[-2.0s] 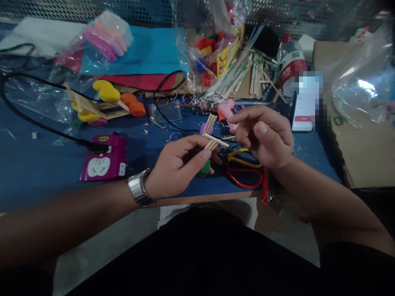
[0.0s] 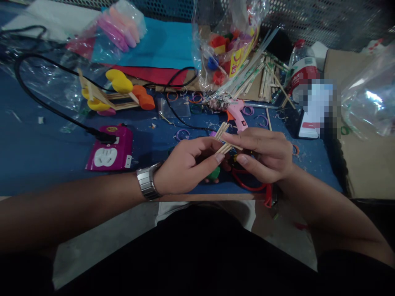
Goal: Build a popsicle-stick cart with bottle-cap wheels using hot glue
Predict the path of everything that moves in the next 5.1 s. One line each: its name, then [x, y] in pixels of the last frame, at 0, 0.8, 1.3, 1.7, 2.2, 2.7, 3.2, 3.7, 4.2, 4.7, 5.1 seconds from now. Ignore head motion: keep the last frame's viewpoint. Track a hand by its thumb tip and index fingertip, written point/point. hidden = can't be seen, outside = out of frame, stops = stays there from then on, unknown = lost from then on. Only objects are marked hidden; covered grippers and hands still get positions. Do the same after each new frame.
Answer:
popsicle-stick cart with green and purple caps: [221, 146] [221, 146] [222, 146] [222, 144] [219, 139] [226, 149] [223, 133] [219, 127] [233, 102] [228, 118] [214, 111]
left hand: [228, 155]/[227, 158] [229, 156]/[228, 159] [230, 157]/[228, 159] [232, 153]/[227, 159] [228, 150]/[226, 157] [224, 165]/[226, 170] [214, 145]/[208, 116] [211, 127]/[199, 111] [202, 117]/[199, 111] [220, 129]/[209, 117] [206, 115]/[197, 111]
right hand: [237, 158]/[219, 137] [236, 159]/[220, 138] [237, 159]/[221, 134] [240, 151]/[232, 119] [237, 138]/[231, 111] [231, 147]/[222, 122] [238, 139]/[234, 126] [226, 141]/[228, 125] [248, 110]/[247, 93] [244, 126]/[239, 102] [242, 115]/[246, 97]

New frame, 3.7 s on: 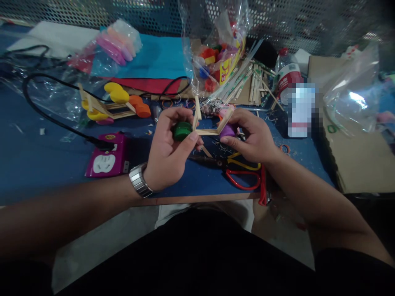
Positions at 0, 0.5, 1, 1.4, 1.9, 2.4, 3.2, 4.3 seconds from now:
popsicle-stick cart with green and purple caps: [207, 131] [221, 107] [215, 122] [202, 117] [200, 119] [208, 129] [214, 118] [195, 145]
left hand: [202, 131]/[191, 117] [194, 122]/[191, 117] [209, 133]/[201, 122] [196, 121]/[189, 117] [187, 118]/[186, 118] [200, 126]/[195, 125] [203, 129]/[191, 125] [225, 203]/[205, 200]
right hand: [218, 143]/[220, 129] [236, 114]/[235, 98] [232, 129]/[228, 107] [231, 119]/[235, 102] [282, 79]/[279, 73] [250, 118]/[241, 102] [218, 135]/[225, 125] [203, 157]/[205, 146]

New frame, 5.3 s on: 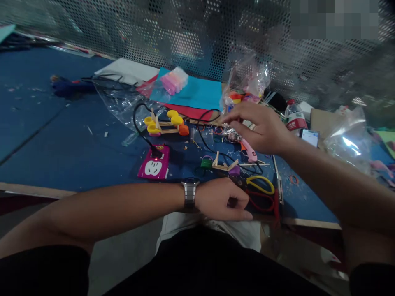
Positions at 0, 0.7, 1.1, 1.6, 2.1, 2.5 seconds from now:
large clear bag of clay packets: [168, 86] [157, 86] [168, 71] [203, 81] [314, 114] [261, 148]
bright pink clay packet: [169, 86] [167, 85] [165, 65] [203, 77] [316, 113] [259, 171]
left hand: [255, 226]/[231, 213] [260, 237]/[230, 213] [262, 241]/[230, 214] [262, 220]/[237, 207] [251, 206]/[245, 157] [246, 222]/[255, 166]
right hand: [227, 124]/[218, 125] [164, 79]/[169, 79] [173, 50]/[163, 46] unknown

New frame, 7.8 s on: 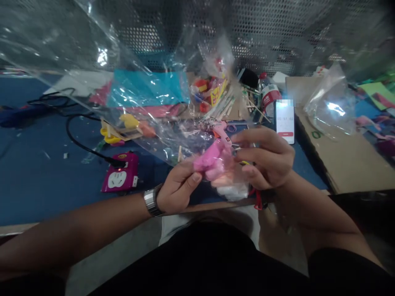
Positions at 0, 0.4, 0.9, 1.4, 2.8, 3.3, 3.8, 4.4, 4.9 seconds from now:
popsicle-stick cart with green and purple caps: [183, 156] [183, 156] [183, 156] [183, 156] [183, 156] [183, 156] [183, 156] [162, 160] [164, 160]
large clear bag of clay packets: [204, 148] [207, 148] [213, 147] [216, 141] hidden [131, 93] stops
bright pink clay packet: [210, 156] [211, 157] [210, 137] [217, 144] hidden [195, 103] [210, 175] [188, 166] [208, 149]
left hand: [201, 177]/[217, 172] [206, 180]/[224, 180] [203, 171]/[205, 181] [209, 175]/[211, 183] [206, 186]/[212, 192] [228, 220]/[213, 213] [226, 242]/[211, 229] [226, 242]/[214, 228] [232, 202]/[215, 201]
right hand: [241, 168]/[231, 163] [233, 165]/[223, 154] unknown

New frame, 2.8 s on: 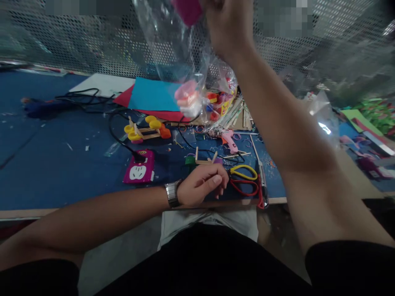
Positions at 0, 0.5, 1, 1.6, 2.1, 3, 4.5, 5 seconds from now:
popsicle-stick cart with green and purple caps: [204, 160] [204, 160] [204, 160] [181, 157] stops
bright pink clay packet: hidden [219, 112] [219, 175] [198, 166] [221, 151] [225, 173] [223, 177] [222, 177]
left hand: [224, 179]/[224, 188] [238, 212]/[223, 208] [235, 232]/[221, 222] [236, 232]/[224, 221] [241, 197]/[224, 198] [232, 177]/[225, 169] [231, 174]/[226, 178] [231, 173]/[227, 176]

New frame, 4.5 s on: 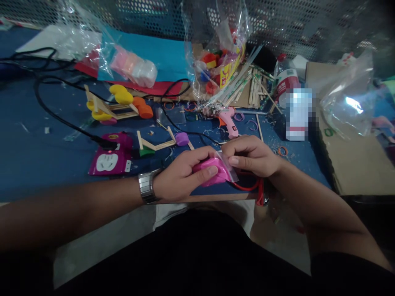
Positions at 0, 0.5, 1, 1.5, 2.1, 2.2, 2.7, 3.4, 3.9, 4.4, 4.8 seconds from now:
bright pink clay packet: [213, 171] [211, 171] [248, 142] [244, 140] [226, 149] [224, 152] [215, 154] [216, 153] stops
left hand: [223, 168]/[218, 171] [223, 167]/[219, 169] [223, 163]/[216, 163] [229, 176]/[211, 166] [229, 165]/[215, 165] [228, 162]/[218, 163] [228, 159]/[212, 167] [225, 158]/[218, 160] [217, 164]/[215, 162] [220, 164]/[214, 163] [222, 165]/[212, 166]
right hand: [226, 165]/[231, 171] [232, 170]/[231, 173] [263, 128]/[269, 136] [255, 128]/[266, 136] [232, 148]/[241, 153] [228, 152]/[236, 156] [216, 172]/[226, 167] [216, 169]/[225, 165] [214, 174]/[226, 166] stops

